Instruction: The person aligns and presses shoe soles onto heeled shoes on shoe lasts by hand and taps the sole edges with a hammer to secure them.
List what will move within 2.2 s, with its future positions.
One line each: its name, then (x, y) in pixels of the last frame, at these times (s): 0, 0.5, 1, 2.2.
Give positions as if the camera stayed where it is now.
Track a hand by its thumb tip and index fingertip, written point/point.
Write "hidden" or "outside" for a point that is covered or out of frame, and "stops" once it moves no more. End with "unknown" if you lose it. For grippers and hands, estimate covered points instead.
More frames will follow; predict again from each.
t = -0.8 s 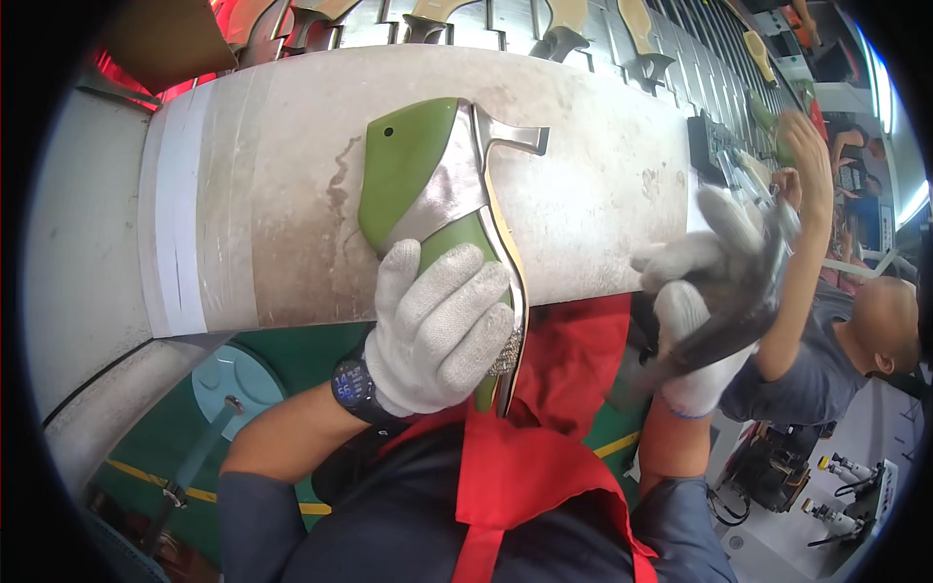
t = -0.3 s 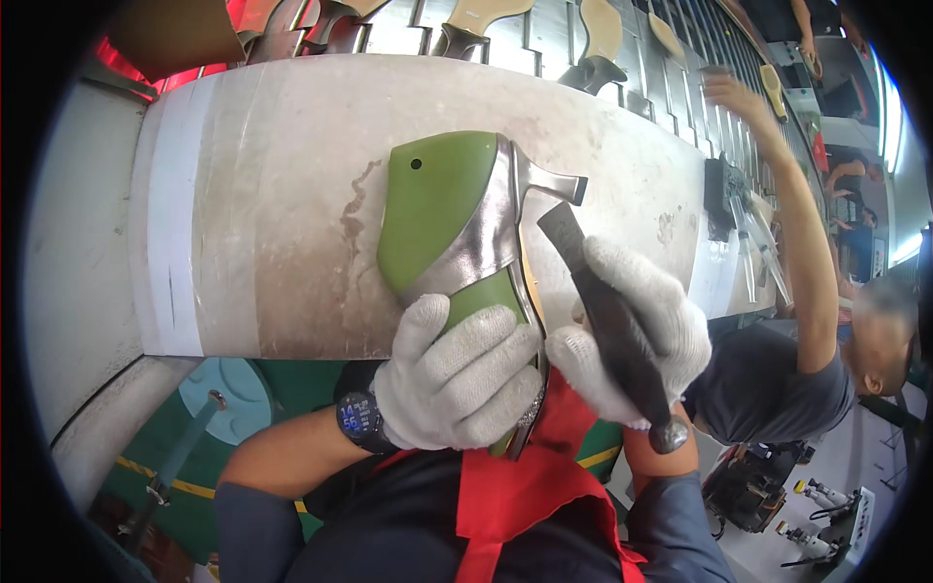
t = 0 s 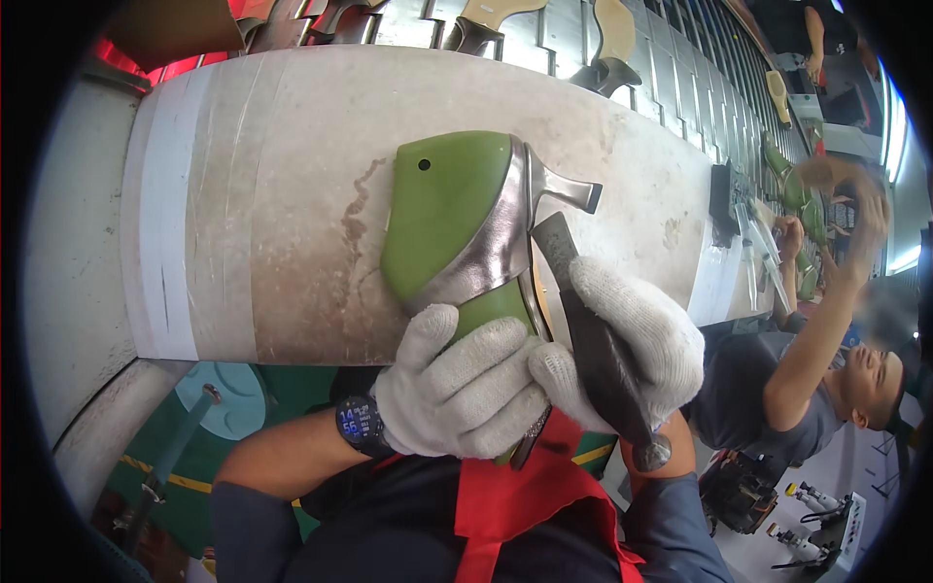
dark metal cobbler's hammer: (601, 350) (598, 354) (600, 347) (649, 230)
left hand: (524, 380)/(536, 381) (526, 374)/(538, 377) (529, 380)/(544, 379) (513, 188)/(484, 84)
right hand: (530, 354)/(579, 265) (546, 340)/(566, 258) (545, 338)/(563, 258) (635, 287)/(657, 235)

